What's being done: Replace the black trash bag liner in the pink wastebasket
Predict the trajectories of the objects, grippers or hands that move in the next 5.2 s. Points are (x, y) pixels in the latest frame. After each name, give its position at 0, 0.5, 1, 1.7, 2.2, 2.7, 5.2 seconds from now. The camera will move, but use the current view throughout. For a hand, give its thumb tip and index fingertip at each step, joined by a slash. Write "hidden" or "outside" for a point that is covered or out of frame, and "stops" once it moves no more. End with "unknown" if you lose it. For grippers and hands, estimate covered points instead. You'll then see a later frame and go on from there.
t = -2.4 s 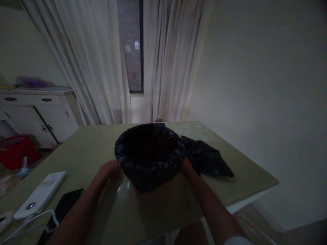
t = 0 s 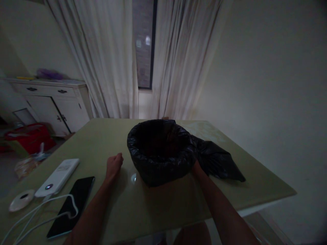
left hand: (121, 153)/(120, 162) (128, 158)/(126, 167) (132, 162)/(128, 166) (129, 158)/(129, 166) (130, 159)/(131, 157) (131, 158)/(130, 154) (131, 162)/(131, 154)

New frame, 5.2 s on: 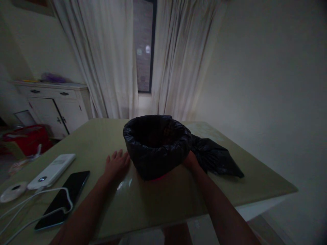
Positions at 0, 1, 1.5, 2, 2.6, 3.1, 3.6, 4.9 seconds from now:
black trash bag: (157, 146) (158, 146) (164, 142) (147, 108) (109, 72) (86, 108) (82, 139) (82, 139)
black trash bag with contents: (215, 157) (215, 157) (215, 157) (215, 157) (215, 157) (215, 157) (215, 157) (179, 78)
left hand: (128, 158)/(128, 152) (152, 149)/(154, 143) (162, 106)/(158, 110) (116, 60)/(117, 70) (74, 43)/(39, 5) (116, 128)/(111, 122) (120, 150)/(118, 145) unknown

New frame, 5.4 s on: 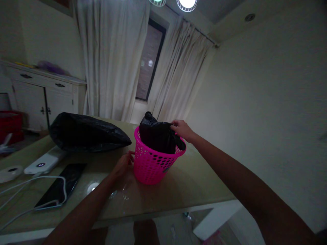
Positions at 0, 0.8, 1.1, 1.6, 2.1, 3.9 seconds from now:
black trash bag with contents: (159, 137) (162, 145) (159, 140) (160, 139) (159, 138) (153, 144)
left hand: (129, 151)/(136, 156) (158, 138)/(159, 137) (153, 131)/(154, 128) (154, 129)/(155, 125) (147, 122)/(149, 119) unknown
right hand: (170, 127)/(169, 127) (163, 133)/(162, 131) (168, 140)/(168, 136) (167, 140)/(168, 135) (174, 132)/(176, 134) (200, 163)/(201, 162)

